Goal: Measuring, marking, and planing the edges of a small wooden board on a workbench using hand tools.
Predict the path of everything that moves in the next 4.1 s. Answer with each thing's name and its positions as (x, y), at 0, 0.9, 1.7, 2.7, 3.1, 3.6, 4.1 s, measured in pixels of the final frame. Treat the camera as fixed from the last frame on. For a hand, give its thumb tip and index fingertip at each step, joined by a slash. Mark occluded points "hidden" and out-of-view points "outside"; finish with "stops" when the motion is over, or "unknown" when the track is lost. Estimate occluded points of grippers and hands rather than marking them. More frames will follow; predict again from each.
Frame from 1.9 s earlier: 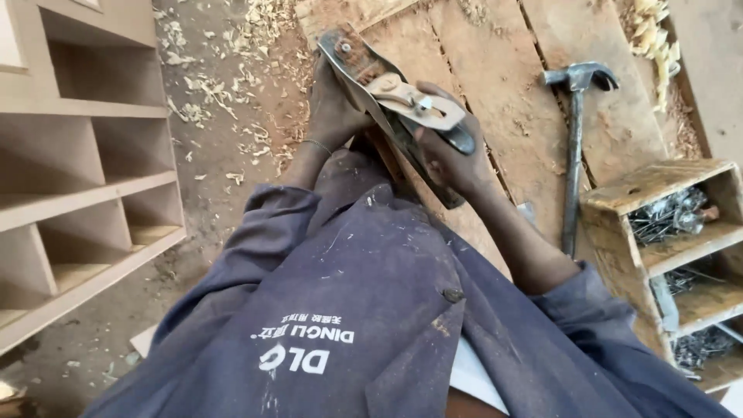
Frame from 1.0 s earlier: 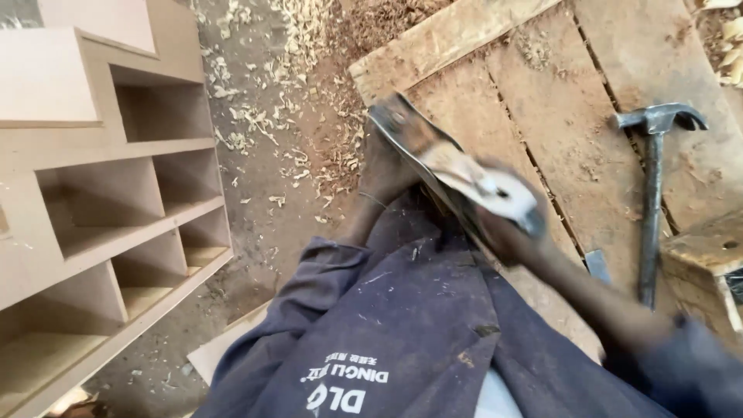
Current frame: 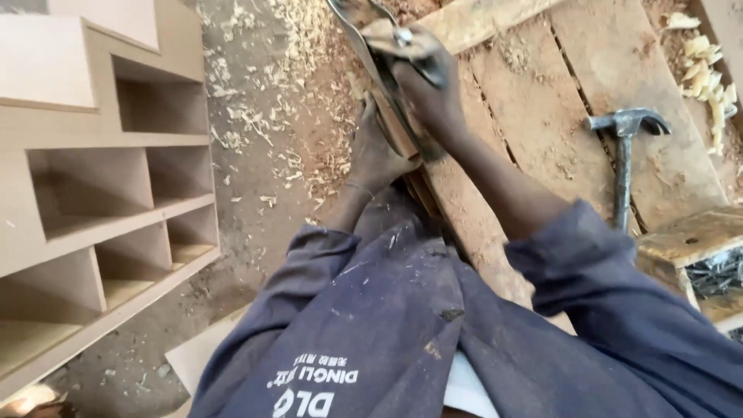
metal hand plane: (383, 52) (449, 175) (454, 201) (390, 44) (440, 127) (476, 177) (408, 115)
small wooden board: (395, 130) (411, 172) (393, 111) (397, 127) (356, 117) stops
left hand: (424, 147)/(382, 86) (436, 140)/(373, 67) (420, 138)/(377, 92) (430, 152)/(371, 86) (430, 144)/(386, 91) (423, 145)/(383, 99) (431, 150)/(373, 93)
right hand: (400, 64)/(399, 48) (490, 166)/(486, 164) (455, 223)/(470, 172) (412, 61)/(417, 69) (463, 140)/(471, 159) (476, 179)/(485, 190) (422, 145)/(419, 101)

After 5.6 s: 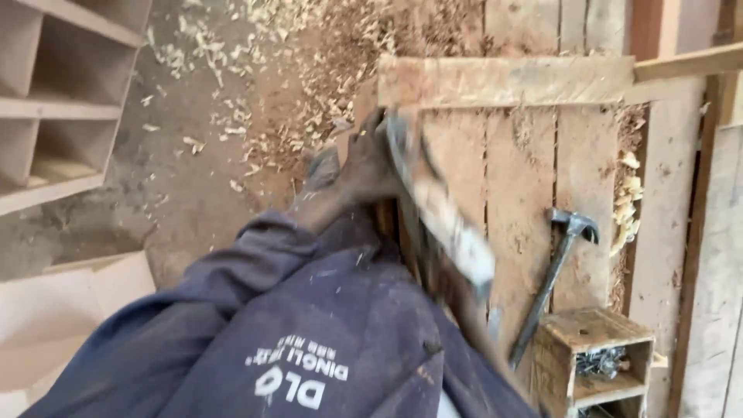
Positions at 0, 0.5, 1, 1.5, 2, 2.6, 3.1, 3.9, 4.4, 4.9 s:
metal hand plane: (435, 215) (437, 181) (415, 116) (489, 107) (526, 184) stops
small wooden board: (367, 110) (398, 155) (383, 148) (403, 140) (395, 147) (387, 204) (450, 228) (544, 307) (552, 301) (555, 295)
metal try square: (495, 319) hidden hidden hidden hidden (481, 357) (528, 367) (713, 417) (704, 366) (705, 348)
left hand: (417, 174)/(396, 102) (416, 184)/(388, 99) (409, 187)/(387, 106) (405, 197)/(390, 102) (398, 147)/(382, 98) (376, 213)/(388, 174) (428, 171)/(471, 139) (585, 285)/(577, 252) (608, 276)/(577, 249) (605, 265)/(565, 246)
right hand: (448, 232)/(456, 219) (448, 171)/(461, 132) (434, 143)/(437, 146) (484, 121)/(509, 92) (502, 266)/(517, 249) (469, 390)/(484, 390) (511, 388)/(516, 391) outside (687, 395)/(691, 395) (686, 379)/(695, 373)

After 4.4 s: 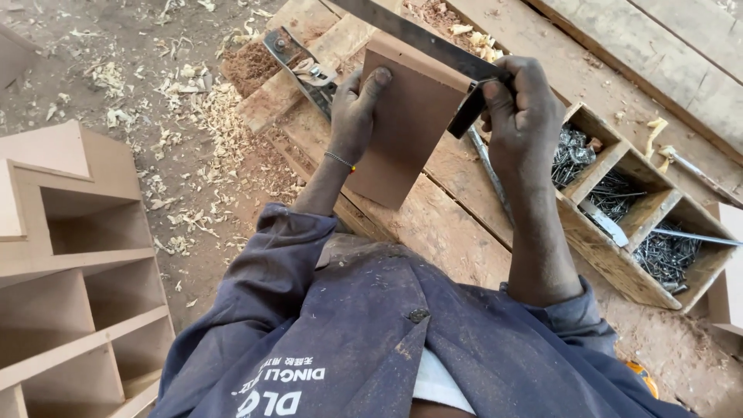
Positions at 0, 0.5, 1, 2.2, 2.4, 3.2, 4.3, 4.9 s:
small wooden board: (404, 125) (406, 122) (407, 123) (407, 123) (408, 123) (415, 121) (412, 119) (354, 157)
metal try square: (435, 49) (432, 46) (430, 47) (421, 50) (423, 47) (437, 41) (431, 40) (448, 135)
left hand: (384, 72)/(386, 85) (386, 70)/(383, 91) (385, 71)/(387, 83) (388, 70)/(380, 95) (389, 71)/(383, 92) (395, 73)/(392, 82) (396, 78)/(392, 80) (344, 125)/(336, 131)
right hand: (494, 83)/(492, 79) (488, 76)/(483, 67) (484, 75)/(480, 66) (486, 82)/(479, 72) (485, 84)/(478, 73) (491, 71)/(488, 64) (493, 76)/(491, 66) (469, 162)/(472, 158)

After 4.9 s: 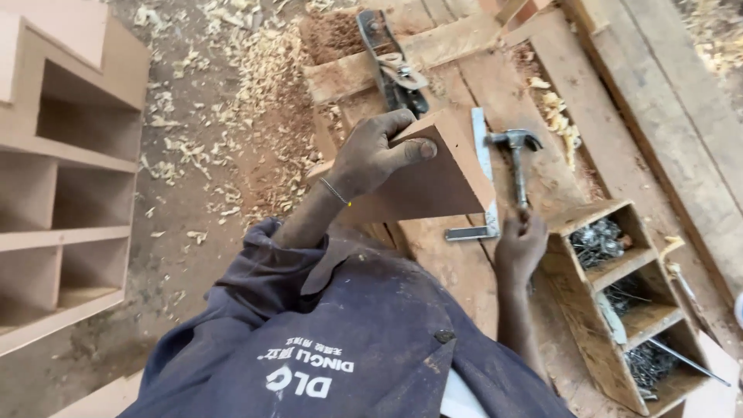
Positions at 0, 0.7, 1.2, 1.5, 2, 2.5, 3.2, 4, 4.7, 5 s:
metal hand plane: (395, 72) (395, 72) (395, 72) (394, 66) (362, 86) (331, 42) (366, 108) (367, 118) (370, 134) (347, 99)
small wooden board: (430, 176) (344, 135) (350, 127) (352, 124) (349, 131) (352, 133) (353, 136) (350, 133) (350, 147) (345, 141)
left hand: (438, 144)/(420, 143) (357, 176)/(318, 108) (366, 170)/(330, 102) (382, 161)/(331, 96) (376, 160)/(328, 99) (376, 158)/(328, 100) (384, 151)/(332, 96) (377, 156)/(334, 99) (382, 162)/(334, 108) (376, 158)/(330, 107)
right hand: (512, 214)/(514, 211) (347, 145)/(370, 144) (410, 131)/(427, 129) (395, 91)/(416, 61) (376, 102)/(379, 105) (341, 49)/(350, 62) (391, 135)/(396, 116) (391, 152)/(396, 150) (384, 181)/(390, 160) (345, 99)/(355, 89)

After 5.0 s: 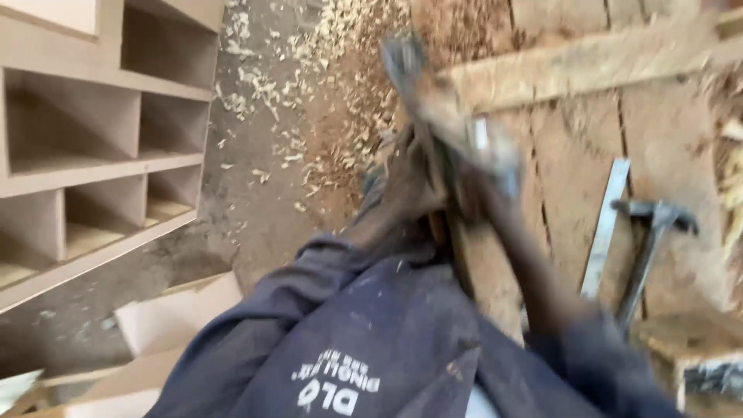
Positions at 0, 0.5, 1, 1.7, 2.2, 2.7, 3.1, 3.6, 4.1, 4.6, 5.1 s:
metal hand plane: (447, 125) (489, 247) (478, 64) (506, 134) stops
small wooden board: (432, 168) (438, 143) (438, 157) (419, 200) (567, 335) (597, 337) (597, 324) (604, 332) (600, 335) (598, 326) (595, 321)
metal try square: (602, 235) (602, 235) (602, 235) (595, 260) (602, 293) outside outside outside outside outside outside
left hand: (465, 196)/(423, 123) (457, 190)/(424, 123) (447, 207)/(413, 123) (414, 213)/(417, 176) (577, 327)/(584, 271) (636, 327)/(632, 285) (641, 309)/(634, 267) (649, 316)/(638, 276) (652, 321)/(639, 279) (653, 312)/(635, 265) (652, 307)/(632, 259)
right hand: (445, 117)/(461, 106) (491, 264)/(511, 219) (474, 76)/(489, 36) (560, 304)/(586, 305) (583, 298)/(593, 294) outside outside outside outside outside outside

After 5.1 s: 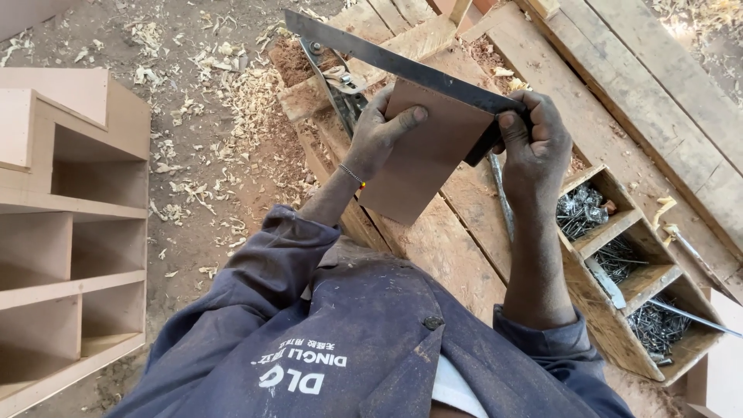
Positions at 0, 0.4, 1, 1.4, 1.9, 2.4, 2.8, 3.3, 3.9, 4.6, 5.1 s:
metal try square: (432, 78) (442, 64) (434, 67) (435, 70) (432, 75) (432, 76) (431, 77) (448, 66) (440, 67) (436, 76) (473, 73)
right hand: (504, 109)/(504, 102) (512, 97)/(511, 91) (504, 98)/(507, 92) (505, 99)/(508, 95) (506, 107)/(507, 100) (504, 106)/(504, 100) (504, 109)/(505, 104) (513, 99)/(513, 92) (508, 99)/(508, 92) (509, 111)/(508, 104) (503, 156)/(501, 153)

